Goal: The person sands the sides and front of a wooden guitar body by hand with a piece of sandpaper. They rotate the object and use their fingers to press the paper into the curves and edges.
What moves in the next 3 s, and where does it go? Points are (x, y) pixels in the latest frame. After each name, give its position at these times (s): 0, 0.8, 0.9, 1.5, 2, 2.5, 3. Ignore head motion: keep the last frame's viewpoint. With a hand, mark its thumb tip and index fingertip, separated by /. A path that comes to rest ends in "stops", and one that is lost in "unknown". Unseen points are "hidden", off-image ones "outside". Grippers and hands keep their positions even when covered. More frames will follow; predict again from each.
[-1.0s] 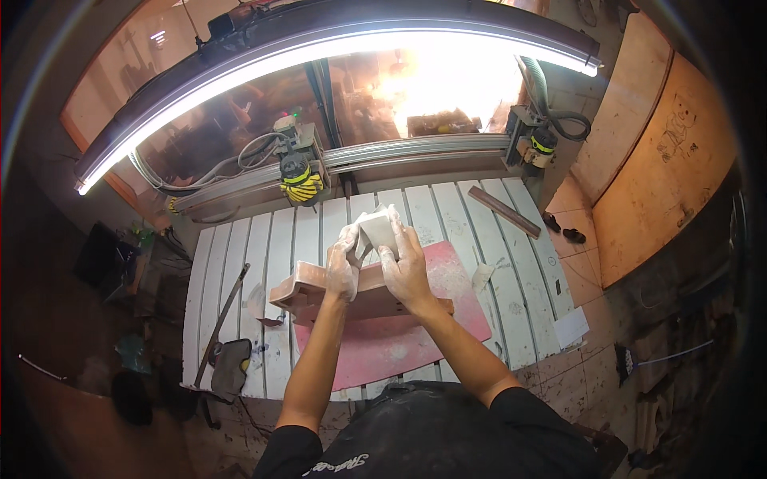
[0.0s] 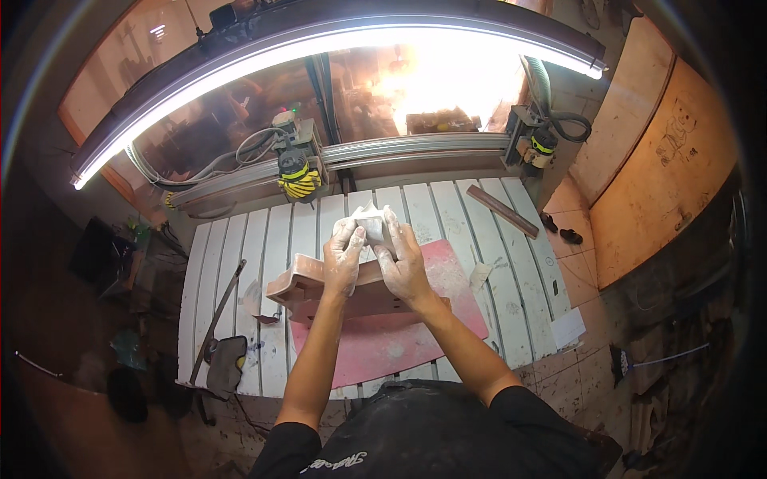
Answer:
folded gray sandpaper: (372, 228) (428, 265) (424, 280) (413, 294) (412, 292) (409, 294) (406, 286)
left hand: (362, 229)/(365, 216) (402, 282)/(399, 240) (394, 290)/(393, 251) (388, 289)/(381, 265) stops
right hand: (379, 248)/(385, 211) (429, 271)/(441, 249) (425, 290)/(432, 274) (409, 295)/(415, 278) (406, 292)/(415, 274) stops

